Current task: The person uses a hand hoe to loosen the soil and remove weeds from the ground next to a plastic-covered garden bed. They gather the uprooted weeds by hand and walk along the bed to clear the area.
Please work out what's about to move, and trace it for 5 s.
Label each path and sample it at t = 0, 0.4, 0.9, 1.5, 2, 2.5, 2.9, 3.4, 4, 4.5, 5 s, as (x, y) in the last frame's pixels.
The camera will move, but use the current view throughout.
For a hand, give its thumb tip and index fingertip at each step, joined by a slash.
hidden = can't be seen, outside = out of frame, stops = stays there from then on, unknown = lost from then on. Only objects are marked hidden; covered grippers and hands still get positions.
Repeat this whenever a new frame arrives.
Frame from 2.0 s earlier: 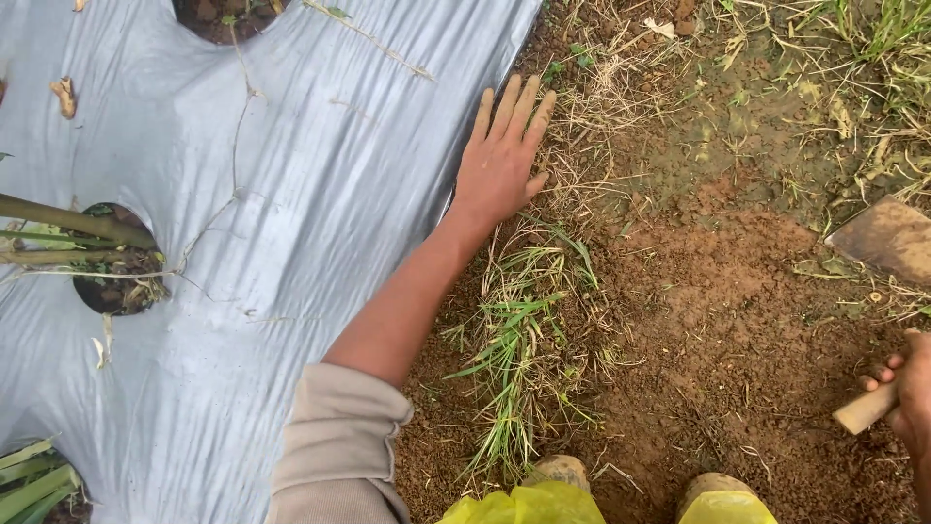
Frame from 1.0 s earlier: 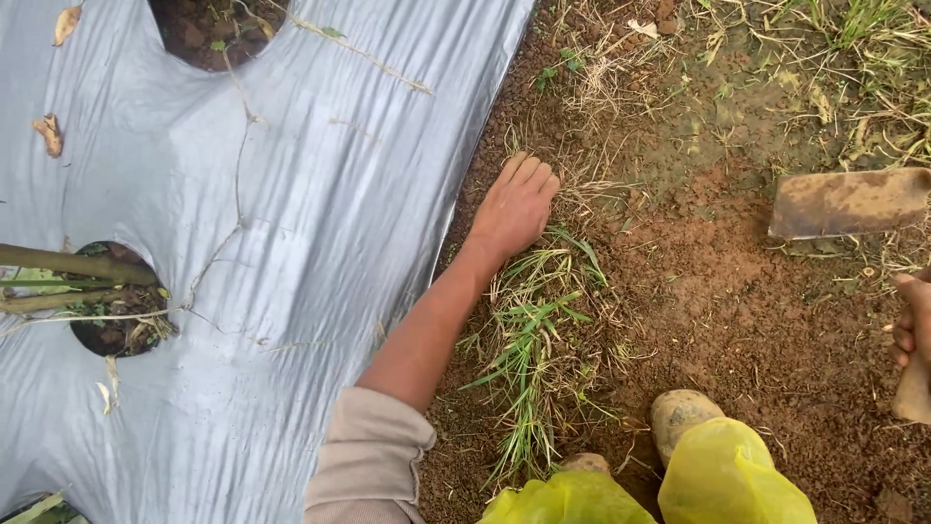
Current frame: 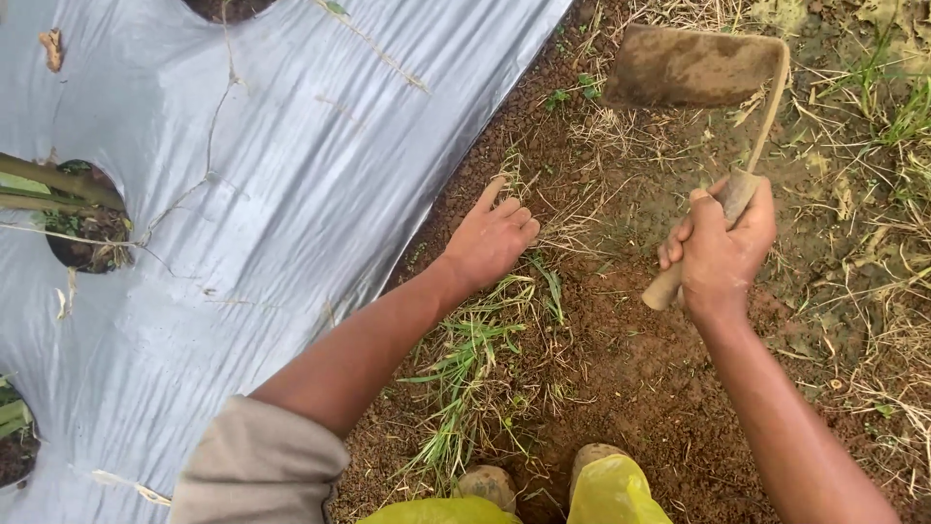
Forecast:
hand hoe with wooden handle: (759, 131) (641, 167) (613, 199) (585, 237) (550, 232) (659, 173) (603, 254) (719, 143) (620, 242) (730, 98) (611, 207)
bunch of green and dry weeds: (477, 357) (477, 357) (474, 362) (464, 365) (458, 366) (472, 368) (480, 352) stops
left hand: (511, 243)/(517, 248) (534, 252)/(525, 241) (527, 288)/(529, 279) (521, 294)/(526, 270) (507, 296)/(515, 270) (518, 298)/(528, 281) (536, 295)/(549, 253) (534, 302)/(543, 267) (538, 299)/(557, 235) (541, 302)/(547, 247) (536, 300)/(541, 236)
right hand: (697, 191)/(710, 196) (621, 227)/(621, 220) (607, 263)/(607, 254) (582, 298)/(581, 283) (555, 286)/(553, 282) (623, 218)/(628, 206) (586, 311)/(585, 296) (672, 182)/(681, 183) (600, 291)/(602, 279) (680, 137)/(683, 136) (597, 258)/(599, 255)

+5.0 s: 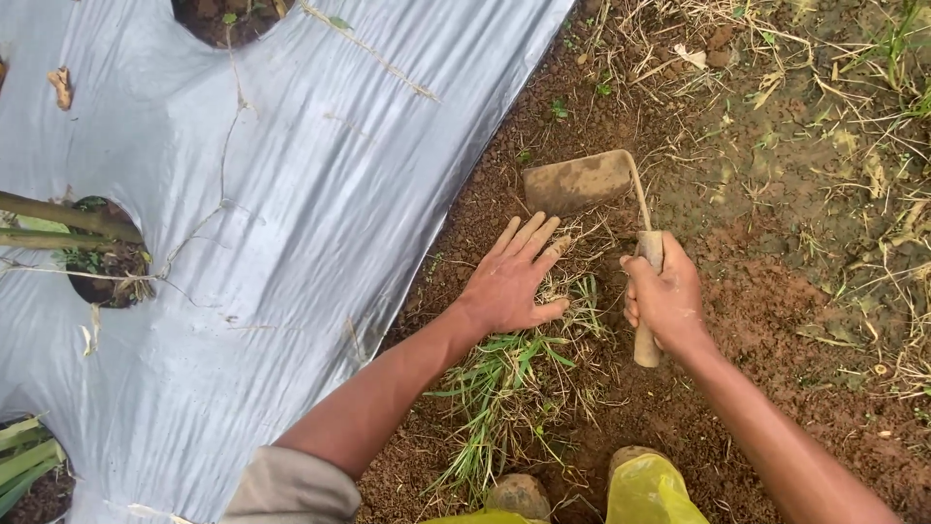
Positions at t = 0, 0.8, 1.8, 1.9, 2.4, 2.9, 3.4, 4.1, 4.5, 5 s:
hand hoe with wooden handle: (642, 207) (757, 113) (738, 125) (734, 102) (671, 185) (643, 241) (676, 168) (695, 181) (645, 241) (631, 205)
bunch of green and dry weeds: (506, 371) (506, 371) (506, 371) (506, 371) (506, 371) (506, 371) (516, 360) (525, 356) (530, 353) (541, 341)
left hand: (569, 307)/(569, 241) (559, 163)/(557, 131) (553, 195)/(552, 194) (547, 214)/(547, 204) (519, 174)/(521, 161) (520, 187)/(524, 175) (538, 289)/(537, 262) (547, 321)/(539, 273) (544, 311)/(535, 275) (454, 201)/(445, 176)
right hand: (630, 261)/(632, 257) (712, 164)/(723, 158) (693, 180)/(700, 175) (683, 158)/(692, 153) (651, 241)/(652, 236) (626, 296)/(625, 290) (642, 219)/(648, 213) (666, 238)/(669, 230) (640, 295)/(639, 285) (642, 260)/(651, 248)

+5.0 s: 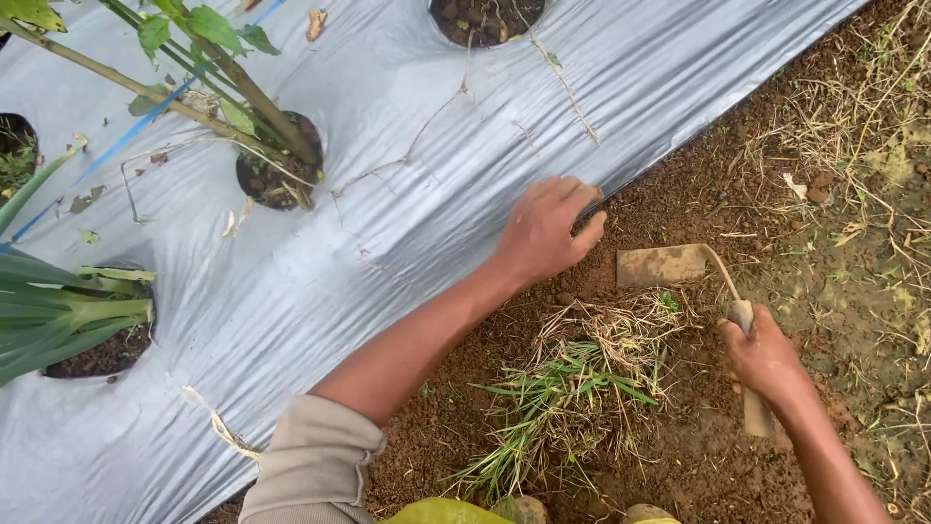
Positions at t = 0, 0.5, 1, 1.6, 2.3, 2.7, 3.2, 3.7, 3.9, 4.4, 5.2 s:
hand hoe with wooden handle: (724, 279) (732, 279) (732, 279) (732, 282) (729, 286) (731, 286) (732, 284) (733, 289) (733, 293) (789, 279) (709, 332)
left hand: (605, 218)/(599, 198) (558, 36)/outside (516, 26)/(484, 4) (501, 19)/(504, 39) (592, 180)/(587, 193) (555, 123)/(591, 79) (573, 219)/(577, 225) (623, 324)/(598, 270) (633, 350)/(608, 304) (650, 351)/(633, 299) (639, 351)/(623, 304)
right hand: (723, 328)/(729, 322) (731, 325)/(740, 315) (734, 327)/(743, 317) (735, 329)/(739, 324) (732, 334)/(735, 331) (732, 335)/(736, 331) (735, 334)/(736, 329) (733, 335)/(736, 332) (728, 337)/(729, 333) (766, 324)/(769, 324) (690, 376)/(691, 370)

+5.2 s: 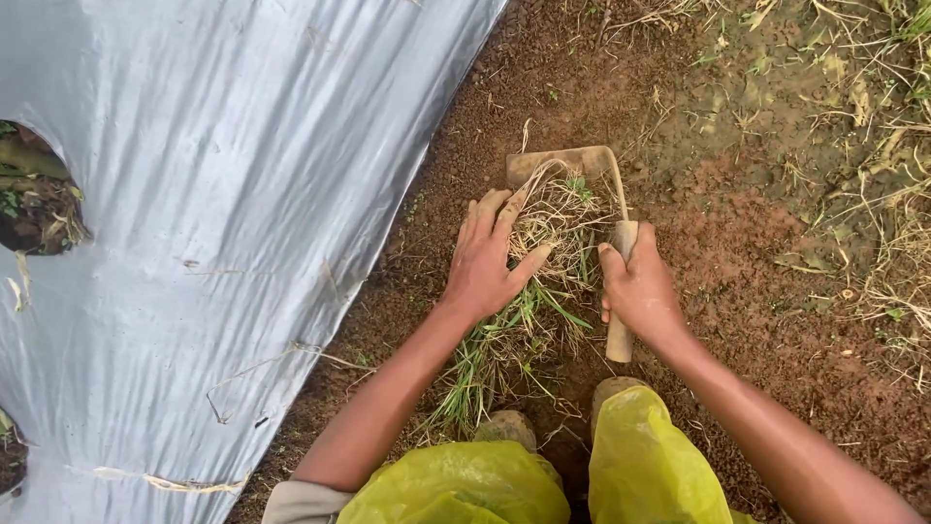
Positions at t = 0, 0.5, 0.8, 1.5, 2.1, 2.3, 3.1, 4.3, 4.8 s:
hand hoe with wooden handle: (620, 196) (603, 224) (603, 225) (610, 230) (609, 255) (611, 253) (611, 251) (607, 264) (628, 268)
bunch of green and dry weeds: (535, 284) (549, 258) (551, 257) (560, 218) (562, 223) (562, 219) (566, 200) (568, 217) (585, 226)
left hand: (549, 249)/(522, 199) (567, 360)/(535, 262) (541, 371)/(559, 313) (543, 311)/(526, 231) (570, 307)/(504, 259) (588, 332)/(514, 261) (577, 284)/(547, 218) (544, 291)/(507, 215) (550, 299)/(508, 212)
right hand: (611, 254)/(612, 245) (605, 269)/(608, 261) (600, 261)/(608, 262) (612, 258)/(613, 256) (606, 271)/(597, 265) (608, 273)/(599, 264) (603, 270)/(597, 264) (591, 305)/(597, 274) (608, 313)/(645, 263)

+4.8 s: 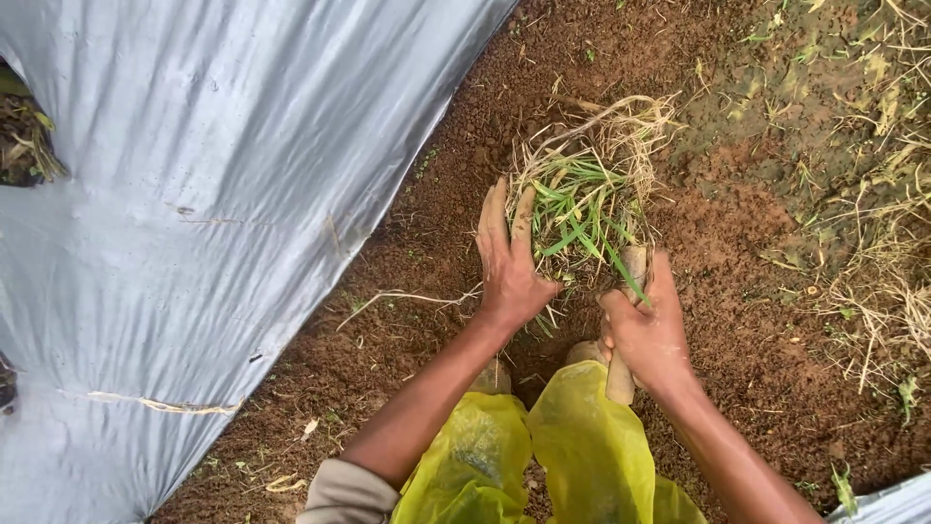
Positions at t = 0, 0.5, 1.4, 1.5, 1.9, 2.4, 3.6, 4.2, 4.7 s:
hand hoe with wooden handle: (634, 259) outside hidden hidden hidden hidden outside outside outside
bunch of green and dry weeds: (589, 192) (834, 344) hidden hidden hidden hidden outside outside outside
left hand: (550, 271)/(527, 188) (626, 511)/(619, 388) unknown
right hand: (609, 301)/(649, 255) outside unknown

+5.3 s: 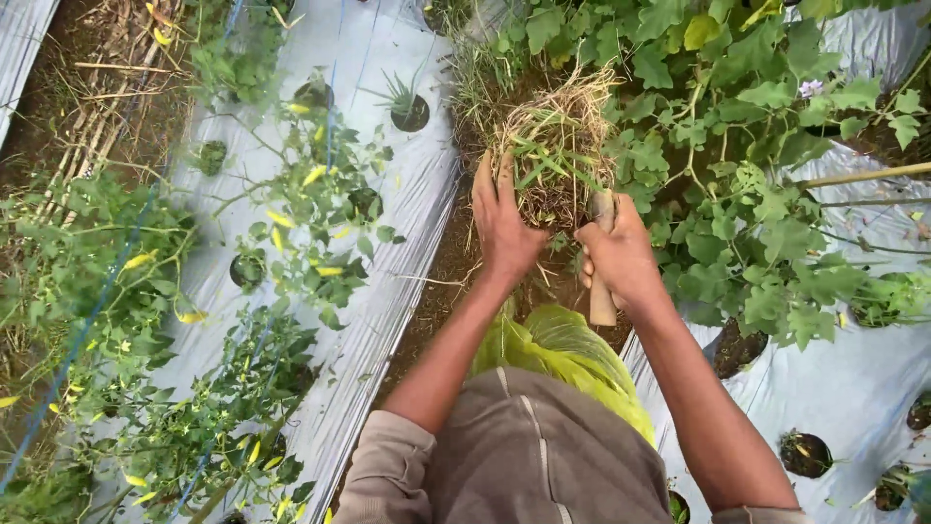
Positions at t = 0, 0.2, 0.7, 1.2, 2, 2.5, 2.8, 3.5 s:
hand hoe with wooden handle: (602, 208) (608, 130) outside outside (587, 102) (475, 292) (439, 360) outside
bunch of green and dry weeds: (553, 153) (555, 87) outside (496, 105) (496, 105) (496, 105) hidden hidden
left hand: (536, 228)/(505, 151) (547, 172)/(511, 95) (561, 34)/(500, 12) outside (470, 346)/(475, 336) (573, 497)/(575, 493) outside outside
right hand: (580, 234)/(588, 207) (593, 155)/(593, 133) outside outside (598, 118)/(603, 103) (492, 293)/(486, 279) (451, 357)/(441, 348) outside

